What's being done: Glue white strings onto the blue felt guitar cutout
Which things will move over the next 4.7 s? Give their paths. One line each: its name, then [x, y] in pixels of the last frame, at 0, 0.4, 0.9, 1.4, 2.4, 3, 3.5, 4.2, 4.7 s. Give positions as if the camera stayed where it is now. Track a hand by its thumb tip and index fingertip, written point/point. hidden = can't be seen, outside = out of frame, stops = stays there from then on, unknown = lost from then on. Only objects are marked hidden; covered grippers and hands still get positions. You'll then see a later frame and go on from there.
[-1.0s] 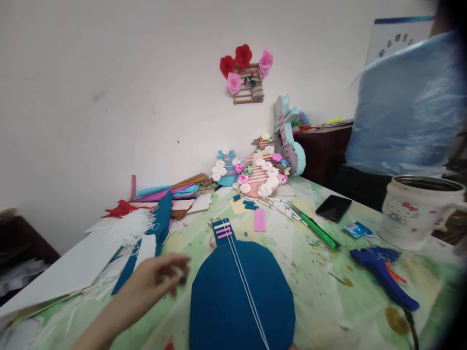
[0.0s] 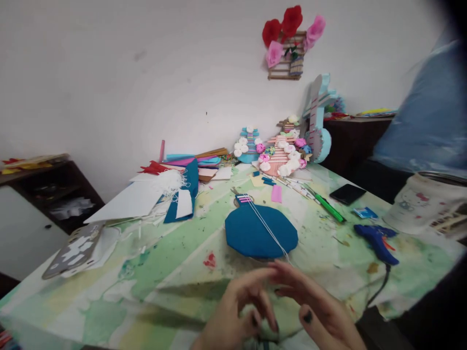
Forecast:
right hand: [295, 302]/[280, 267] [263, 288]/[261, 272] [267, 278]/[265, 286] [283, 272]/[269, 280] [275, 268]/[264, 268] [276, 279]/[270, 276] [287, 299]/[295, 324] [287, 294]/[286, 312] [281, 286]/[275, 292]

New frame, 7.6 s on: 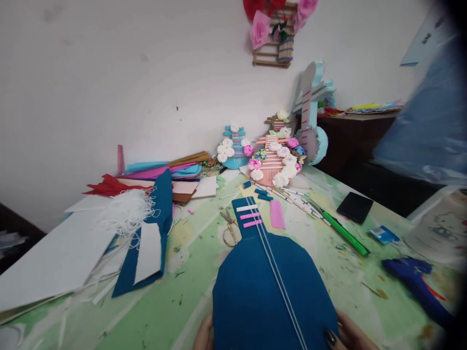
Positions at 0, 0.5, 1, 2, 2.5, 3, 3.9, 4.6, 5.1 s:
blue felt guitar cutout with strings: hidden hidden [298, 279] [359, 271] [450, 310] outside [299, 300] [287, 315] [286, 314]
loose white string: hidden [254, 346] [254, 346] [254, 346] [294, 343] [280, 331] [168, 296] stops

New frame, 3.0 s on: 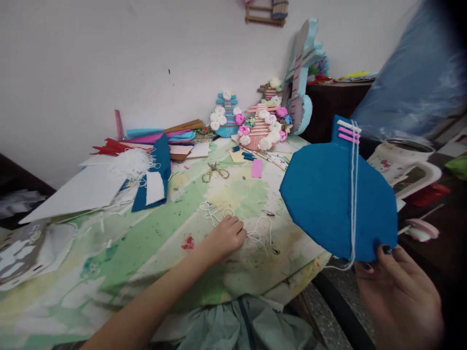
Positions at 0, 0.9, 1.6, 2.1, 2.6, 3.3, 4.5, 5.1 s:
blue felt guitar cutout with strings: [339, 197] [254, 200] [248, 212] stops
loose white string: [244, 226] [171, 210] stops
left hand: [242, 234]/[240, 240] [200, 230]/[195, 233] [263, 256]/[260, 260] [267, 262]/[263, 260] [264, 260]/[257, 258] [267, 262]/[257, 258] [261, 242]/[264, 270] [262, 244]/[265, 272]
right hand: [376, 249]/[388, 245] [282, 221]/[286, 215] [276, 223]/[277, 221] [278, 224]/[279, 222] [286, 235]/[289, 228] [266, 252]/[266, 259] [271, 248]/[269, 255] [273, 254]/[270, 261]

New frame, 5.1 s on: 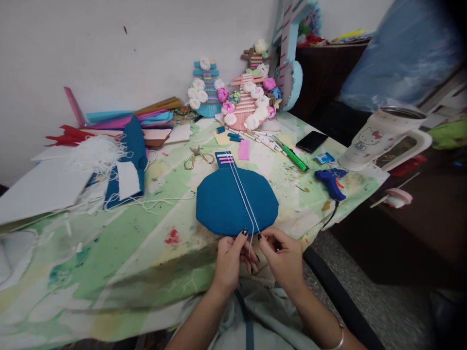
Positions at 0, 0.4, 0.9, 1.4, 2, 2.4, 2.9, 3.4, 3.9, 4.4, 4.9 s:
right hand: [262, 238]/[259, 246] [269, 240]/[266, 248] [264, 235]/[261, 235] [263, 235]/[262, 238] [264, 237]/[262, 239] [265, 238]/[263, 240] [265, 240]/[263, 242] [269, 238]/[267, 239] [269, 243]/[267, 244] [273, 239]/[270, 244] [261, 234]/[257, 236]

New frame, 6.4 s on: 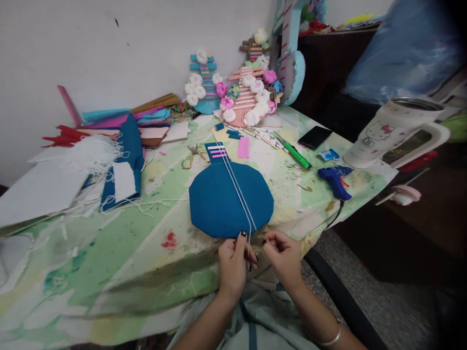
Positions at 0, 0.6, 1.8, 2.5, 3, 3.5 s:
blue hot glue gun: [335, 179] [335, 179] [361, 178] [301, 258] [290, 260] [286, 260]
left hand: [247, 230]/[254, 258] [250, 237]/[251, 240] [252, 236]/[252, 233] [250, 246]/[254, 241] [248, 253]/[256, 248] [248, 254]/[256, 250]
right hand: [267, 243]/[266, 246] [350, 207]/[355, 203] [357, 190]/[361, 186] [292, 270]/[286, 271] [283, 273]/[281, 279] [279, 270]/[284, 283]

